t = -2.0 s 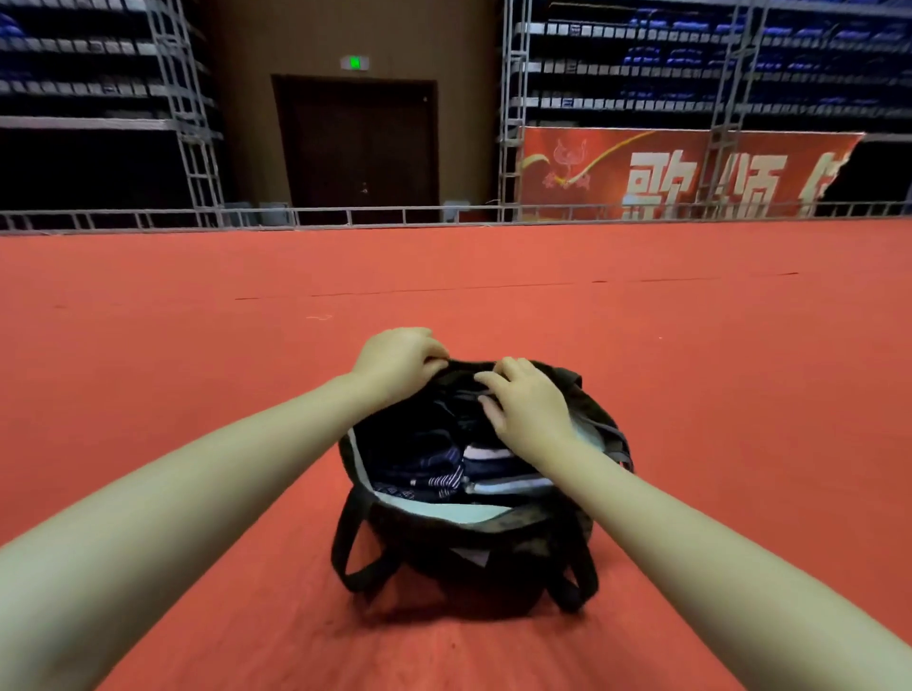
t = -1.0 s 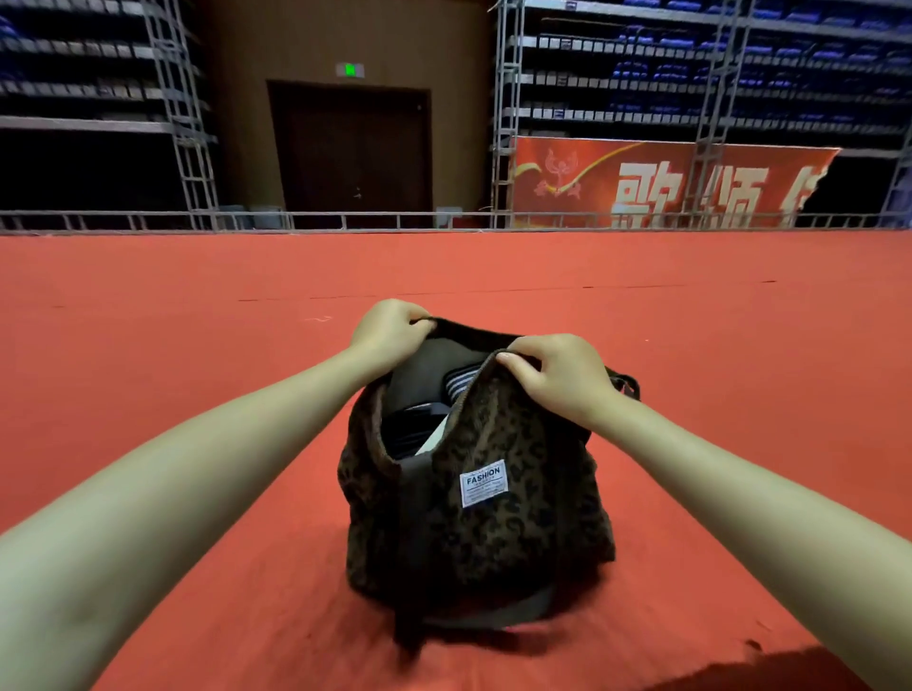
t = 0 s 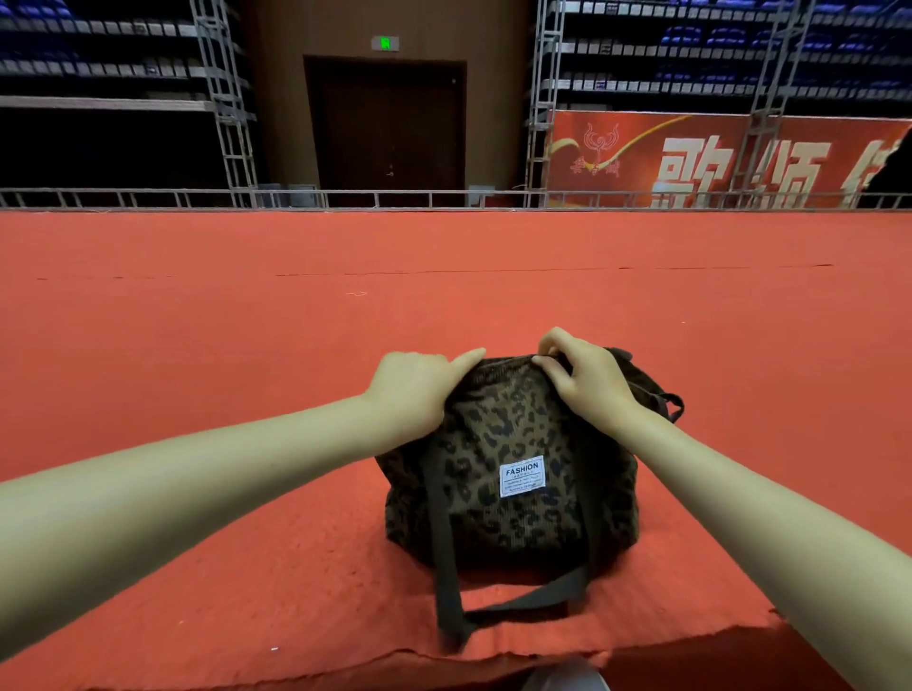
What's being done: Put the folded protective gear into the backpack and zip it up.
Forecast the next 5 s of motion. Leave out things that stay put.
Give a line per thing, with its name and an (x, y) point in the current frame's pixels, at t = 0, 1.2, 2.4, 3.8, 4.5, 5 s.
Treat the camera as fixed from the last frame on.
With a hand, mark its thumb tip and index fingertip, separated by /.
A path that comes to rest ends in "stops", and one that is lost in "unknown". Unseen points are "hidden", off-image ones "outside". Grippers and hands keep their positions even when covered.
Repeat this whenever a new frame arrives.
leopard-print tote bag: (510, 467) (503, 468) (506, 487) (511, 487) stops
left hand: (441, 379)/(488, 333) (505, 367)/(501, 359) (521, 400)/(515, 395) (620, 352)/(636, 368) (662, 360)/(671, 383) (666, 356)/(643, 388)
right hand: (535, 357)/(544, 357) (686, 378)/(683, 384) (650, 383)/(629, 370) (693, 358)/(669, 352) (701, 365)/(664, 345) (695, 366)/(673, 359)

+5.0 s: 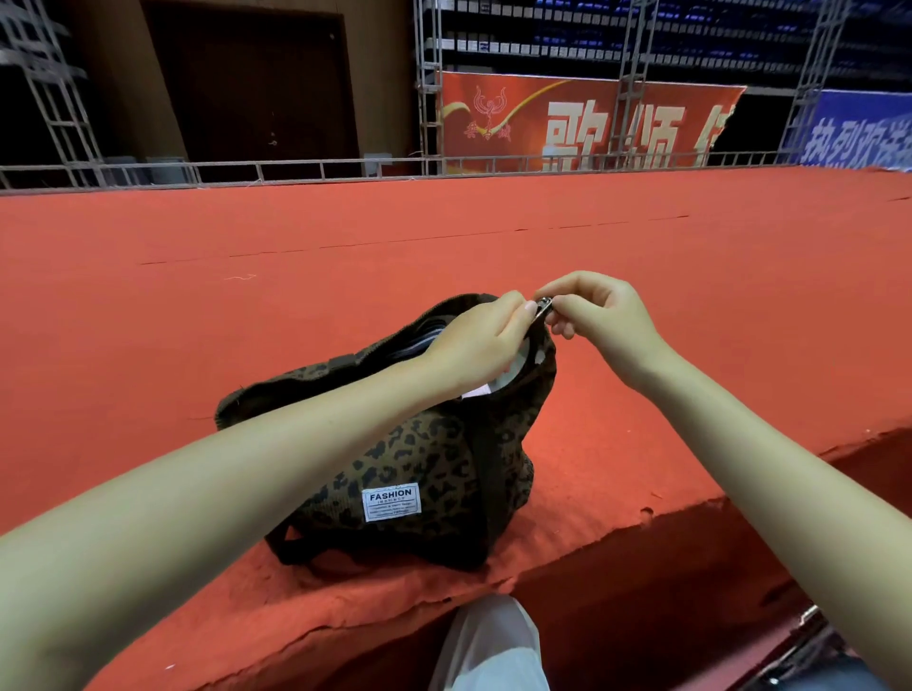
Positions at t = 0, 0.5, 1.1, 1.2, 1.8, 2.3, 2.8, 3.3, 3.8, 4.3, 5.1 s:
leopard-print tote bag: (402, 442) (402, 442) (401, 442) (400, 441) (393, 447) (393, 451) (391, 439) (385, 446) (409, 440) (395, 442) (536, 516)
left hand: (531, 300)/(516, 333) (519, 309)/(511, 333) (449, 343)/(445, 361) (429, 337)/(421, 356) (417, 351)/(397, 358) (429, 351)/(418, 361) (404, 323)/(402, 348) (389, 331)/(391, 355) (285, 328)/(283, 353) (198, 324)/(191, 335) (527, 369)/(478, 399)
right hand: (559, 307)/(539, 302) (568, 303)/(554, 303) (625, 338)/(618, 339) (624, 347)/(616, 348) (515, 339)/(505, 312) (472, 382)/(459, 366) (461, 347)/(461, 344) (434, 364)/(444, 353) (480, 357)/(492, 360) (461, 360)/(477, 358) (624, 381)/(621, 390)

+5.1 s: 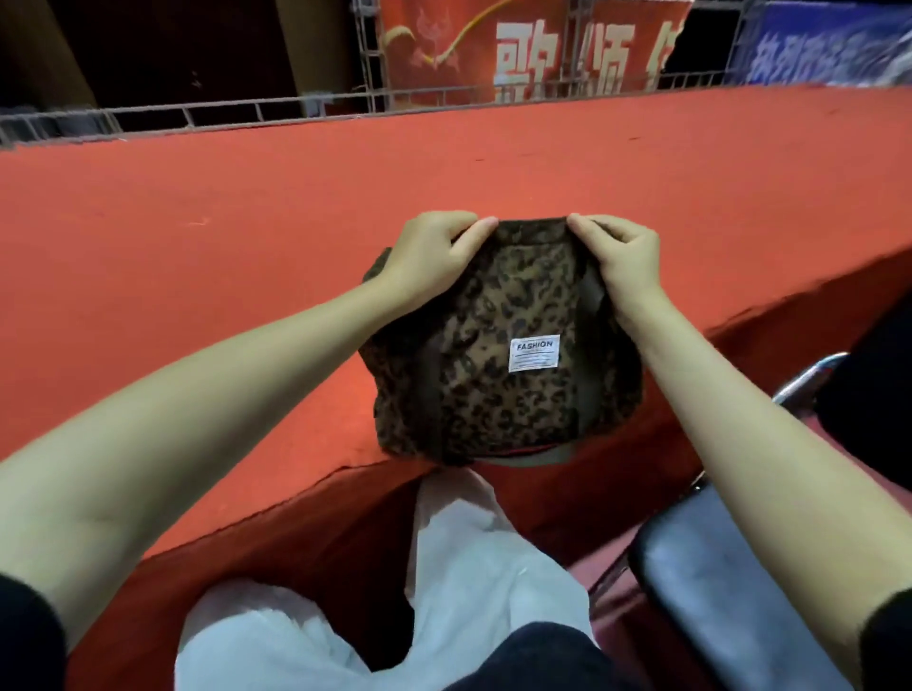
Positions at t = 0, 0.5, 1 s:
leopard-print tote bag: (506, 339) (825, 487) (893, 583)
left hand: (489, 220)/(453, 246) (826, 345)/(765, 364) outside/(872, 467)
right hand: (567, 226)/(564, 231) outside outside

